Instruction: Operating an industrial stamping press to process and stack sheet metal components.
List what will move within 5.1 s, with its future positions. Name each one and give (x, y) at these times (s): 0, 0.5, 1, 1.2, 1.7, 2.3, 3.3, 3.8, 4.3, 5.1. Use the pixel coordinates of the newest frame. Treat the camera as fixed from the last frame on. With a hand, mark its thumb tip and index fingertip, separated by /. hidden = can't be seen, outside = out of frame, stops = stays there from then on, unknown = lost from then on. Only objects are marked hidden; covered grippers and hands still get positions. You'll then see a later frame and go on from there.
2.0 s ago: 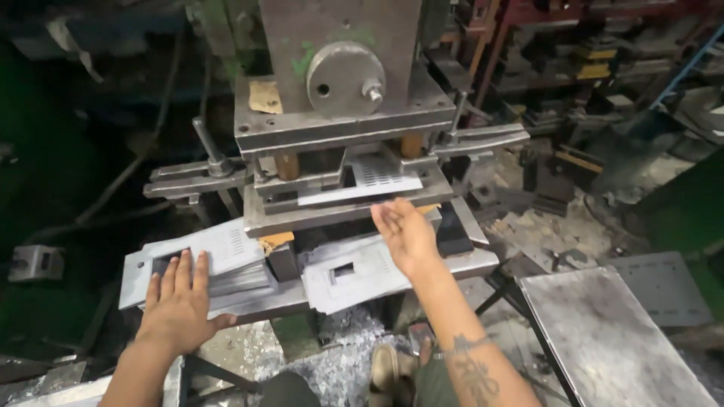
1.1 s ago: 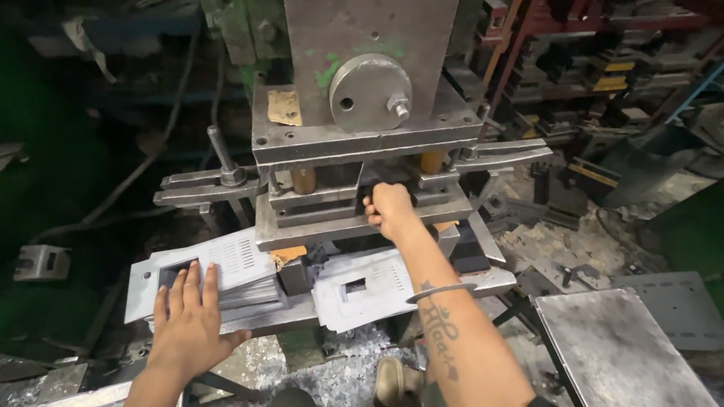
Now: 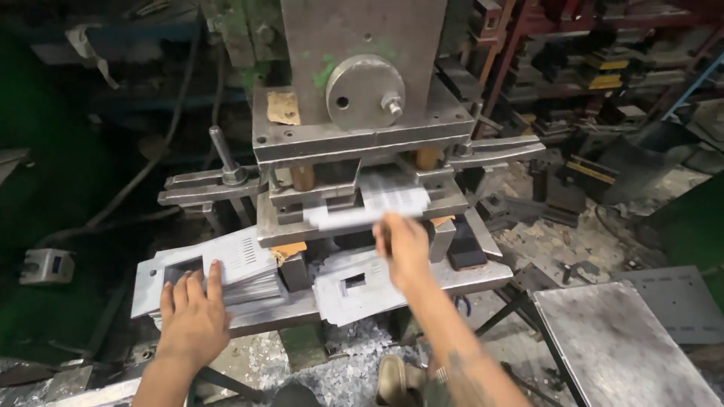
slotted sheet metal plate: (366, 203) (371, 280) (371, 280) (371, 280) (371, 280) (371, 280) (371, 280) (371, 280) (371, 280) hidden
slotted sheet metal plate: (206, 266) (195, 272) (187, 282) (183, 285) (348, 292) (374, 188) (374, 174) (375, 181) (367, 231) (378, 276)
slotted sheet metal plate: hidden hidden hidden hidden (190, 279) (190, 279) (190, 279) (190, 279) (190, 279) (302, 283)
left hand: (225, 316)/(211, 260) (157, 315)/(195, 271) (159, 316)/(173, 293) (156, 336)/(175, 305) (298, 339)/(304, 298) (256, 318)/(227, 256) (261, 315)/(230, 252) (256, 309)/(230, 253) (242, 306)/(225, 259) (298, 330)/(313, 284)
right hand: (387, 216)/(383, 225) (399, 339)/(392, 353) (374, 361)/(366, 372) (375, 361)/(365, 372) (365, 296)/(355, 296) (375, 213)/(366, 216) (380, 191)/(371, 193) (382, 192)/(373, 192) (395, 247)/(390, 255) (351, 293)/(341, 291)

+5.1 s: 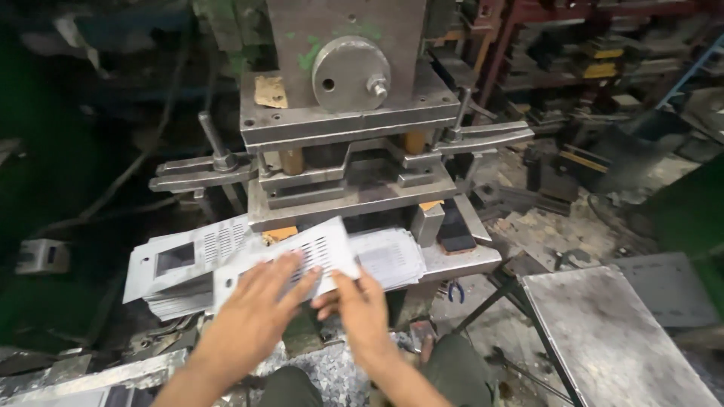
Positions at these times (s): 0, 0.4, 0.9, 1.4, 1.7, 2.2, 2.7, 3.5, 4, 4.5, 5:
slotted sheet metal plate: (287, 267) (353, 186) (361, 164) (361, 163) (361, 162) (359, 173) (359, 253) (355, 268) stops
slotted sheet metal plate: (190, 256) (190, 256) (190, 256) (190, 256) (190, 256) (190, 256) (192, 260) (358, 248) (346, 183) (359, 169) (360, 164)
left hand: (283, 311)/(298, 265) (243, 298)/(211, 233) (249, 298)/(212, 237) (249, 296)/(211, 235) (245, 287)/(214, 233) (236, 276)/(209, 241) (215, 287)/(208, 254) (276, 303)/(261, 236) (248, 298)/(216, 236) stops
right hand: (335, 274)/(325, 274) (402, 196)/(396, 198) (363, 179)/(354, 182) (363, 180)/(355, 181) (364, 177)/(356, 179) (366, 176)/(358, 174) (386, 273)/(381, 284) (395, 255)/(387, 250) (363, 202)/(354, 206) (366, 177)/(359, 184) (364, 178)/(363, 172)

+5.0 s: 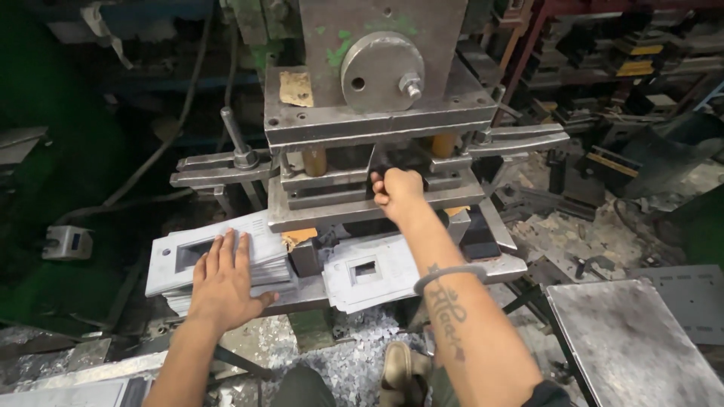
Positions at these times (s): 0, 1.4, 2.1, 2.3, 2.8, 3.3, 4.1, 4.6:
slotted sheet metal plate: (386, 162) (381, 169) (377, 271) stops
slotted sheet metal plate: (215, 251) (215, 251) (191, 272) (207, 247) (384, 216) (378, 173) (382, 163) (382, 169)
left hand: (273, 296)/(238, 234) (265, 280)/(236, 235) (208, 291)/(219, 260) (217, 285)/(229, 244) (289, 279)/(271, 220) (268, 292)/(233, 231) (266, 291)/(232, 233) (265, 285)/(233, 234)
right hand: (390, 176)/(388, 169) (392, 176)/(385, 174) (410, 294)/(404, 303) (388, 301)/(375, 307) (431, 227)/(417, 224) (383, 187)/(373, 192) (385, 182)/(377, 181) (390, 180)/(379, 177)

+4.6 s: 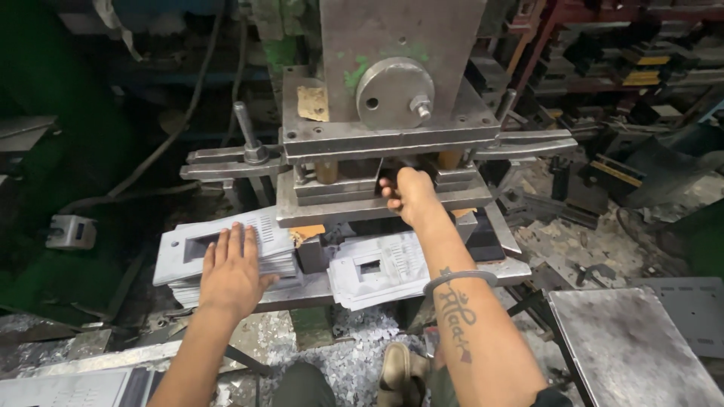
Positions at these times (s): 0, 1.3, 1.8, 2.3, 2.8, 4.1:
slotted sheet metal plate: (393, 167) (385, 264) stops
slotted sheet metal plate: (222, 244) (197, 259) (196, 251) (185, 230) (205, 250) (293, 277)
left hand: (275, 277)/(245, 226) (203, 294)/(212, 261) (215, 285)/(197, 258) (152, 256)/(157, 240) (181, 297)/(184, 264) (281, 322)/(299, 269)
right hand: (400, 179)/(390, 175) (397, 319)/(389, 331) (377, 332)/(368, 344) (379, 342)/(373, 354) (386, 344)/(380, 356) (353, 285)/(328, 290)

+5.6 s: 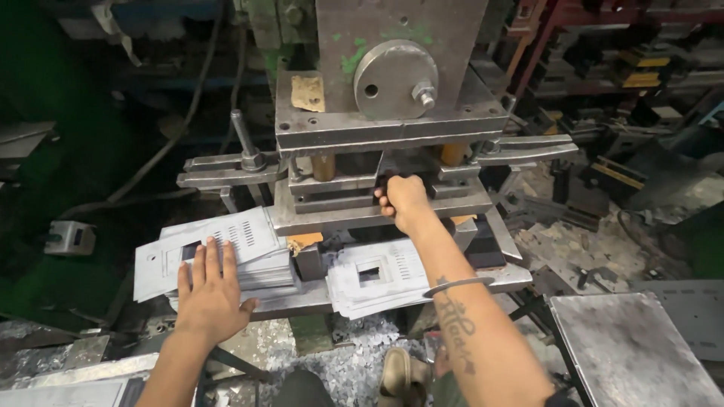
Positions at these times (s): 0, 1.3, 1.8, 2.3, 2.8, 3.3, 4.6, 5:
slotted sheet metal plate: (391, 167) (395, 178) (388, 276) stops
slotted sheet metal plate: (207, 250) (207, 250) (221, 252) (259, 256) (390, 240) (393, 191) (394, 170) (392, 167)
left hand: (255, 302)/(223, 243) (244, 294)/(223, 244) (217, 284)/(223, 256) (251, 282)/(265, 248) (278, 282)/(247, 228) (265, 296)/(233, 239) (263, 294)/(234, 240) (253, 292)/(232, 242)
right hand: (394, 185)/(387, 183) (402, 196)/(396, 200) (415, 293)/(408, 305) (375, 300)/(360, 298) (442, 248)/(431, 250) (405, 209)/(395, 214) (398, 184)/(393, 184) (407, 179)/(397, 176)

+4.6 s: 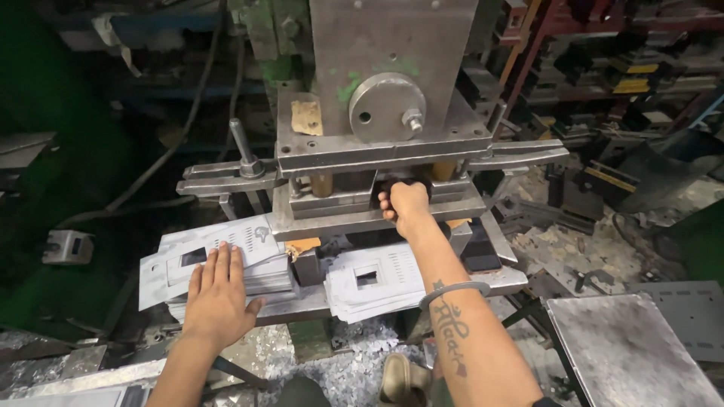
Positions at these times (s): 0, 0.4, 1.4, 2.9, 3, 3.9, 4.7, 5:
slotted sheet metal plate: (389, 177) (387, 175) (382, 283) (382, 283) (382, 283) (382, 283) hidden hidden
slotted sheet metal plate: (217, 252) (217, 252) (311, 304) (383, 173) (384, 173) (386, 234) (407, 289) (407, 289)
slotted sheet metal plate: hidden hidden (215, 251) (215, 251) (215, 251) (215, 251) (264, 313) (354, 302)
left hand: (261, 300)/(232, 248) (251, 298)/(230, 250) (297, 337)/(315, 292) (250, 314)/(216, 254) (249, 313)/(217, 254) (234, 298)/(228, 248) (255, 367)/(251, 327) (301, 338)/(278, 274)
right hand: (393, 191)/(389, 190) (402, 186)/(392, 183) (351, 303)/(340, 301) (390, 194)/(381, 193) (389, 192)/(380, 193) (411, 247)/(404, 256) (350, 344)/(339, 345) (384, 306)/(373, 307)

